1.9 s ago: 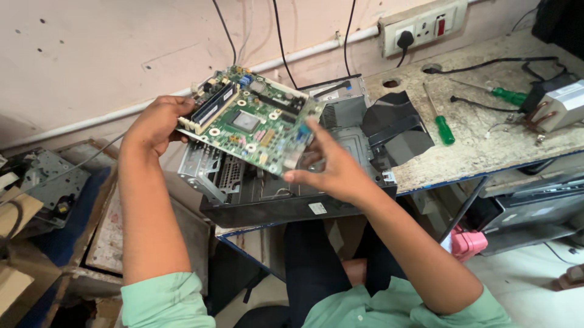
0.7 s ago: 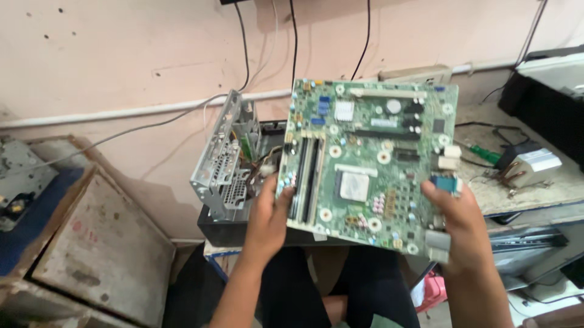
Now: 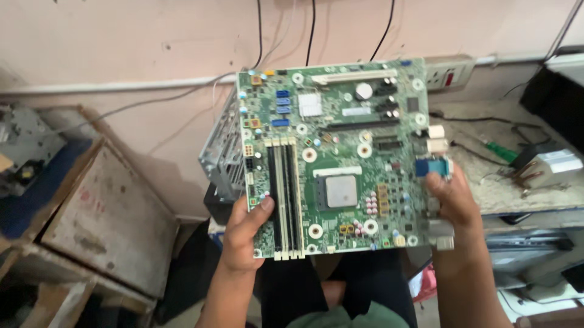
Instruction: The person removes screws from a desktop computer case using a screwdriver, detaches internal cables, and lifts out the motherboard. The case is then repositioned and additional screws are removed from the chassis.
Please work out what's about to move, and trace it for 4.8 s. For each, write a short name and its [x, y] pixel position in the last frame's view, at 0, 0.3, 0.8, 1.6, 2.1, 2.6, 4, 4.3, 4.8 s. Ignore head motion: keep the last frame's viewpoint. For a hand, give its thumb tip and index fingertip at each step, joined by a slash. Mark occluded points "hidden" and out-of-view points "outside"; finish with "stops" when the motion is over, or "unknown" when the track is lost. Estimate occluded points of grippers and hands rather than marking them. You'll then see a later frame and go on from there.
green motherboard: [339, 159] [266, 139] [142, 151] [117, 192] [227, 162] [384, 176] [552, 160] stops
open desktop computer case: [226, 169] [264, 168] [321, 167] [324, 157] [358, 159] [358, 159] [323, 159] stops
left hand: [267, 200]/[284, 187] [211, 216]/[226, 192] [105, 266]/[115, 233] [103, 298]/[87, 284] [170, 260]/[175, 229] [314, 223]/[328, 214] [346, 200]/[346, 193] [340, 204]/[345, 191] [341, 204]/[343, 191]
right hand: [452, 154]/[423, 132] [379, 199]/[382, 186] [313, 227]/[323, 202] [329, 209]/[352, 194] [420, 210]/[385, 184] [506, 240]/[453, 213] outside/[573, 193] outside/[557, 182] outside/[549, 204]

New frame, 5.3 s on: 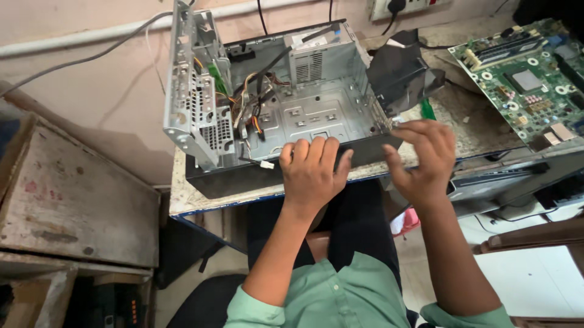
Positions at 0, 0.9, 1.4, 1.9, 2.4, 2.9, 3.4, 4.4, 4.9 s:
open desktop computer case: [283, 109] [267, 108] [252, 118] [255, 124] [257, 123] [255, 126] [257, 121] [252, 114] [248, 111]
green-handled screwdriver: [426, 108] [426, 108] [426, 108] [426, 108] [426, 108] [426, 108] [421, 91] [433, 138] [408, 166]
black plastic air shroud: [403, 73] [403, 73] [354, 146] [294, 172] [276, 171] [236, 169] [238, 167] hidden hidden
left hand: [352, 152]/[335, 143] [314, 177]/[300, 153] [258, 193]/[252, 177] [243, 173]/[240, 181] [225, 168]/[215, 173] [187, 146]/[193, 153] [190, 142]/[199, 146] [365, 131]/[383, 108] [374, 130]/[382, 109]
right hand: [389, 145]/[398, 136] [323, 193]/[336, 169] [368, 187]/[409, 147] [313, 164]/[311, 147] [286, 194]/[291, 149] [247, 216]/[248, 167] [390, 106]/[411, 91] [425, 142]/[430, 129] [410, 180]/[411, 161]

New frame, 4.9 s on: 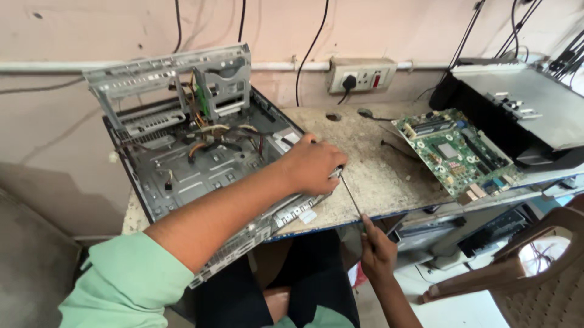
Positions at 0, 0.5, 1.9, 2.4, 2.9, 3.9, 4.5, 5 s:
green-handled screwdriver: [363, 219] [358, 222] [378, 214] [375, 222] [373, 221] [383, 220] stops
left hand: [334, 185]/[340, 166] [333, 185]/[339, 168] [330, 183]/[335, 164] [321, 184]/[331, 163] [317, 186]/[329, 163] [328, 182]/[345, 181] [331, 186]/[338, 187] [330, 186]/[334, 187]
right hand: [364, 232]/[364, 215] [357, 235]/[360, 219] [385, 228]/[382, 212] [379, 226]/[381, 216] [371, 231]/[380, 225] [378, 227]/[384, 218] [383, 233]/[390, 223] [381, 233]/[390, 215]

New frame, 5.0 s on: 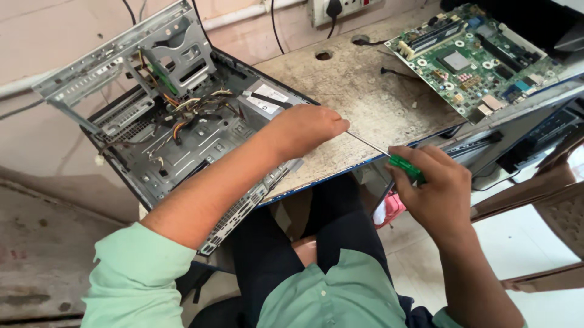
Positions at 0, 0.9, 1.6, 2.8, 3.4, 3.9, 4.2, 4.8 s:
green-handled screwdriver: [387, 156] [391, 154] [391, 153] [388, 155] [382, 158] [386, 154] [423, 139] [416, 152]
left hand: [327, 132]/[332, 131] [335, 128]/[334, 128] [345, 133]/[343, 131] [365, 149]/[363, 142] [321, 129]/[330, 114] [316, 122]/[324, 119] [320, 128]/[324, 132] [332, 107]/[343, 88]
right hand: [385, 171]/[393, 149] [392, 166]/[398, 144] [393, 168]/[400, 144] [394, 163]/[394, 153] [389, 164]/[389, 155] [392, 168]/[398, 150] [421, 148]/[427, 138] [408, 159]/[412, 147]

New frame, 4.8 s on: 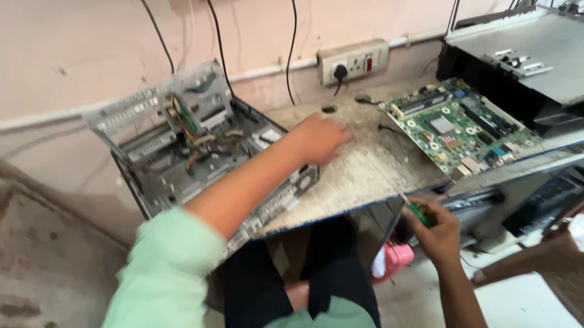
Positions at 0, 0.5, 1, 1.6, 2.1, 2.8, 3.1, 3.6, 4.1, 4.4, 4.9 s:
green-handled screwdriver: [411, 205] [352, 214] [355, 216] [362, 217] [350, 219] [356, 227] [358, 225] [359, 229] [359, 226] [359, 227] [354, 229]
left hand: [333, 156]/[344, 140] [304, 193]/[320, 155] [299, 203]/[307, 185] [304, 201]/[310, 181] [300, 201]/[308, 179] [321, 203]/[324, 202] [324, 205]/[321, 204] [324, 206]/[322, 204] [324, 208]/[325, 204] [321, 209]/[324, 204] [318, 207]/[317, 205]
right hand: [403, 211]/[408, 200] [364, 233]/[360, 215] [367, 236]/[362, 216] [372, 230]/[367, 214] [363, 243]/[359, 222] [354, 240]/[363, 214] [357, 237]/[364, 218] [364, 241]/[364, 225] [356, 242]/[360, 216] [357, 240]/[364, 219] [355, 237]/[362, 226]

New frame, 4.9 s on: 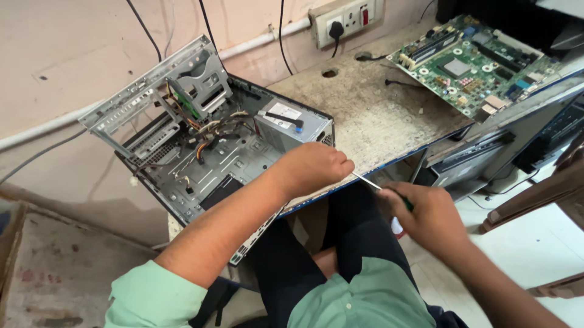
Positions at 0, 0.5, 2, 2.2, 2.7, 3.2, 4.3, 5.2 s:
green-handled screwdriver: [379, 188] [384, 186] [420, 165] [422, 167] [417, 166] [396, 175] [375, 199] [379, 185]
left hand: [338, 172]/[336, 171] [334, 169]/[337, 167] [309, 156]/[312, 152] [303, 156]/[306, 154] [340, 144]/[341, 141] [340, 143]/[347, 134] [291, 193]/[267, 173] [307, 178]/[283, 161]
right hand: [381, 195]/[386, 184] [381, 198]/[383, 176] [422, 178]/[430, 161] [426, 181]/[434, 164] [418, 177]/[426, 162] [401, 186]/[398, 172] [384, 215]/[377, 197] [393, 187]/[380, 183]

